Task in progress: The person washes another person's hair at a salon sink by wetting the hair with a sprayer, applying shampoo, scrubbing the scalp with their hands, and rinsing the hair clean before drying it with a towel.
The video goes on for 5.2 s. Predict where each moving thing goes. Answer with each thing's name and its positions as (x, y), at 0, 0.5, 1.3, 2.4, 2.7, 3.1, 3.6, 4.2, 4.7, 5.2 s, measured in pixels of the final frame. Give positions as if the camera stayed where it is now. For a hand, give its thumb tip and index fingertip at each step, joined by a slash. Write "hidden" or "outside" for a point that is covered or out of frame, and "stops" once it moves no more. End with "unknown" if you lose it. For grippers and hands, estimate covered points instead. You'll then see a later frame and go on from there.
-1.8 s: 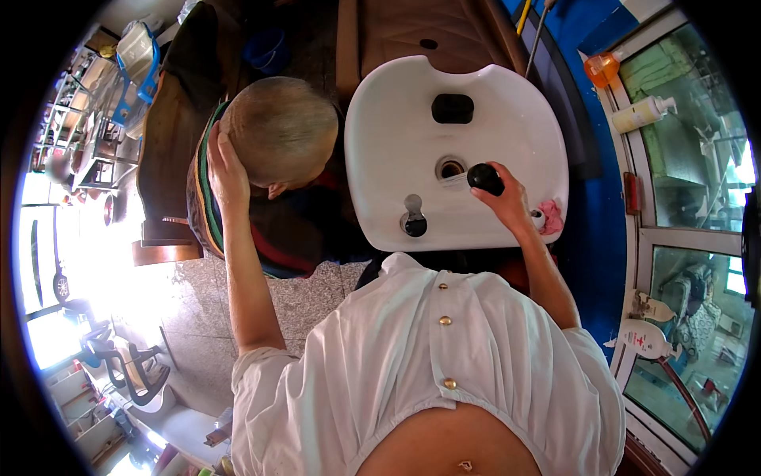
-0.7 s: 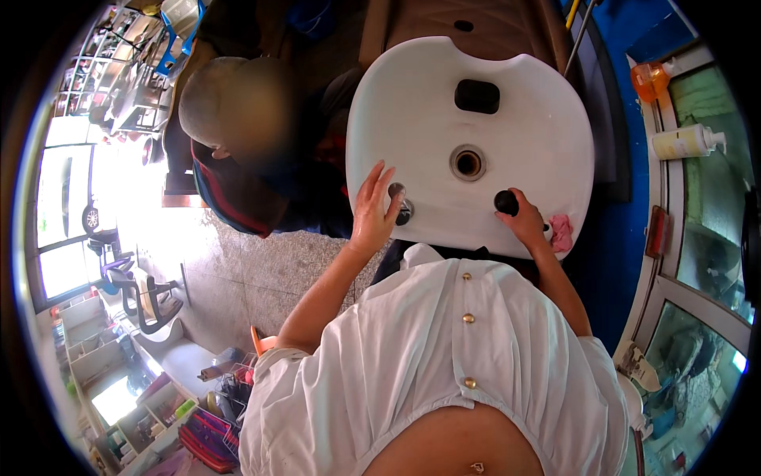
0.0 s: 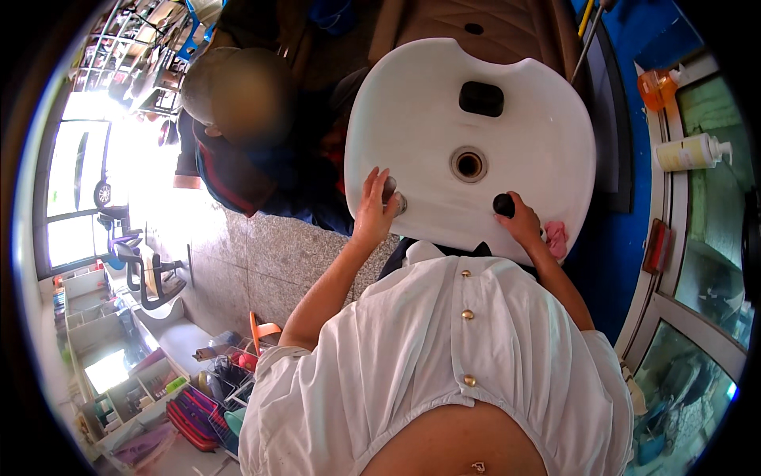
black sprayer head with metal hose: (504, 205) (506, 204) (507, 203) (515, 190) (520, 162) (553, 92) (553, 54) (455, 8) (432, 42) (377, 43)
left hand: (396, 196)/(386, 170) (373, 194)/(364, 180) (366, 203)/(355, 191) (353, 209)/(350, 196) (266, 194)/(267, 180) (258, 97)/(258, 80) (307, 105)/(311, 87) (381, 53)/(383, 2) (441, 62)/(437, 33) (387, 54)/(383, 19)
right hand: (497, 216)/(510, 193) (498, 215)/(512, 193) (499, 214)/(512, 193) (505, 198)/(522, 184) (511, 172)/(524, 156) (539, 109)/(553, 77) (539, 84)/(548, 37) (455, 37)/outside (391, 135)/(384, 119) (275, 121)/(282, 116)

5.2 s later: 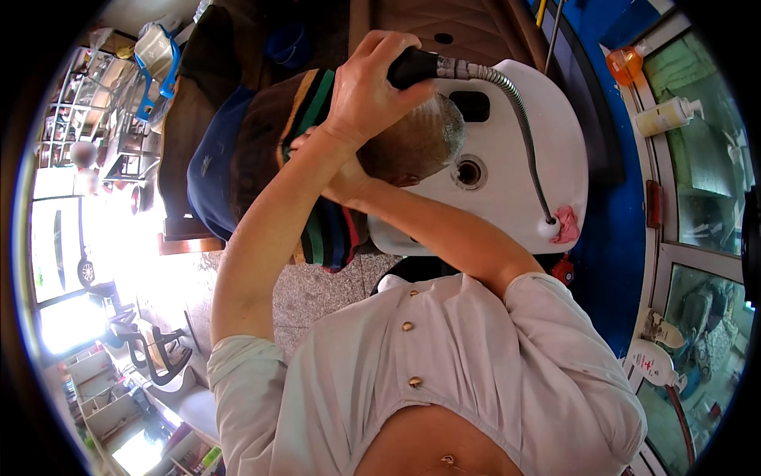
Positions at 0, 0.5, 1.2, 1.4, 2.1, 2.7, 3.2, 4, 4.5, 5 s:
black sprayer head with metal hose: (411, 67) (387, 86) (355, 98) (357, 96) (365, 103) (375, 130) (360, 119) (372, 121) (375, 119) (358, 113)
left hand: (421, 78)/(418, 42) (408, 88)/(397, 82) (371, 92)/(356, 90) (377, 92)/(361, 87) (386, 99)/(366, 94) (392, 124)/(375, 116) (373, 112)/(359, 106) (388, 116)/(374, 109) (392, 117)/(375, 108) (374, 108)/(357, 104)
right hand: (290, 163)/(297, 157) (310, 209)/(296, 190) (415, 128)/(414, 112) (380, 137)/(384, 132) (404, 103)/(406, 108) (422, 110)/(413, 105) (378, 115)/(376, 117) (414, 176)/(403, 155) (391, 167)/(381, 153) (400, 143)/(395, 128)

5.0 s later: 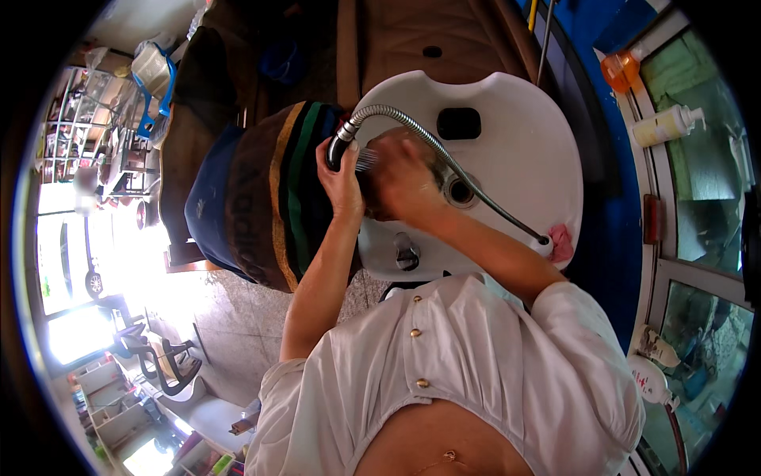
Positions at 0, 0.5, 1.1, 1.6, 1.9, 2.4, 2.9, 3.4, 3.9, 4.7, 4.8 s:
black sprayer head with metal hose: (338, 150) (348, 154) (376, 160) (382, 163) (382, 165) (415, 180) (499, 208) (508, 207) stops
left hand: (353, 143)/(338, 138) (361, 147)/(347, 141) (396, 157)/(378, 148) (404, 166)/(390, 149) (406, 171)/(393, 152) (404, 203)/(401, 164) (334, 184)/(326, 180) (310, 187)/(313, 167) (299, 204)/(304, 165) (290, 199)/(299, 159) (290, 201)/(300, 160)
right hand: (382, 177)/(376, 161) (426, 135)/(422, 138) (430, 152)/(425, 140) (412, 217)/(408, 217) (397, 229)/(404, 231) (470, 178)/(454, 171) (507, 200)/(501, 202) (525, 278)/(523, 273) (519, 252)/(512, 253) stops

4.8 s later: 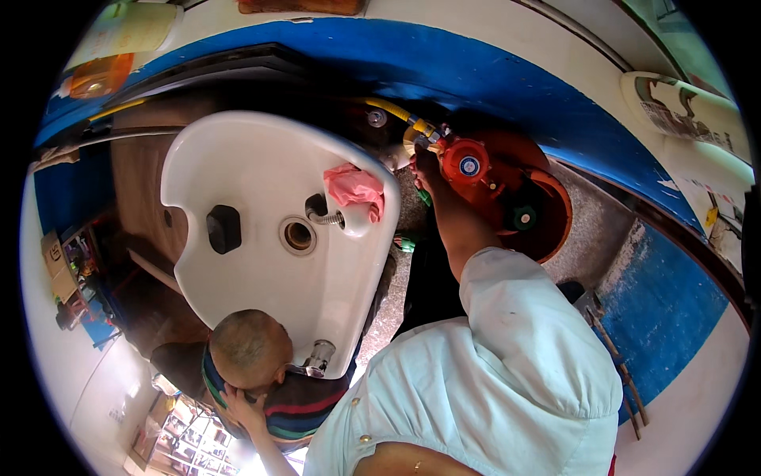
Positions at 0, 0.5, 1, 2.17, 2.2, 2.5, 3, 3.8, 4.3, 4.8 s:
left hand: (265, 400)/(238, 384) (266, 399)/(240, 384) (268, 387)/(244, 377) (265, 367)/(237, 364) (265, 367)/(236, 364) (263, 367)/(234, 365) (268, 368)/(234, 363) (265, 369)/(242, 365) (268, 371)/(246, 364) (270, 374)/(245, 366)
right hand: (417, 141)/(410, 158) (418, 145)/(414, 162) (451, 166)/(437, 179) (230, 338)/(218, 326) (226, 337)/(212, 325) (248, 361)/(235, 358) (234, 329)/(238, 321) (265, 363)/(257, 368) (276, 351)/(273, 360) (279, 327)/(277, 340)

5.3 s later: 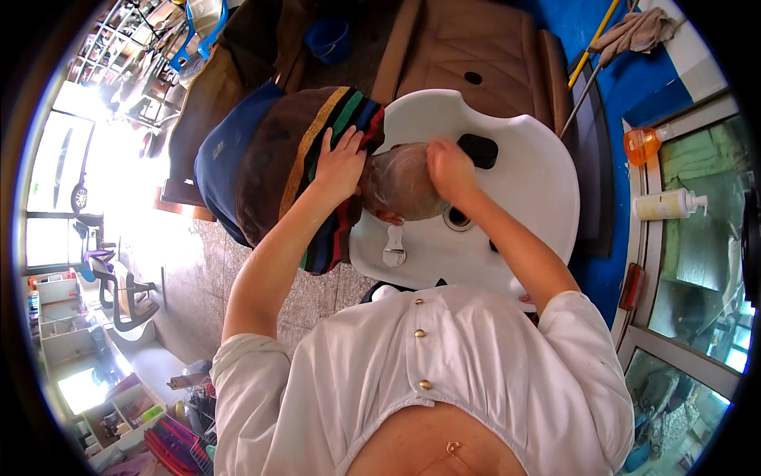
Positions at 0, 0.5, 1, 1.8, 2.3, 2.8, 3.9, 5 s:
left hand: (354, 187)/(361, 153) (353, 195)/(358, 159) (356, 202)/(360, 160) (356, 200)/(359, 161) (356, 189)/(361, 156) (361, 189)/(368, 157) (362, 190)/(373, 158) (381, 193)/(385, 168)
right hand: (424, 161)/(420, 155) (404, 163)/(406, 164) (439, 159)/(426, 162) (439, 158)/(426, 161) (381, 193)/(374, 182) (398, 195)/(384, 184) (456, 192)/(447, 182) (439, 153)/(434, 155)

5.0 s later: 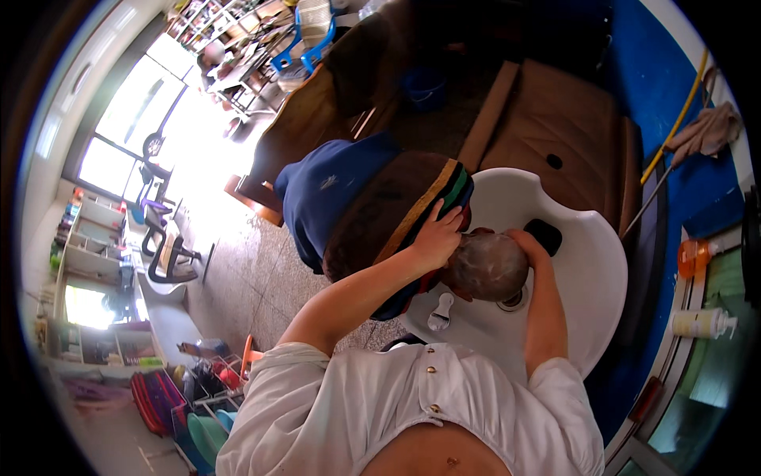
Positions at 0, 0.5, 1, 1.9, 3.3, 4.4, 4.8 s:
right hand: (504, 235)/(499, 235) (495, 230)/(491, 234) (501, 234)/(497, 234) (495, 238)/(494, 234) (478, 291)/(474, 284) (473, 241)/(475, 238) (507, 264)/(502, 257)

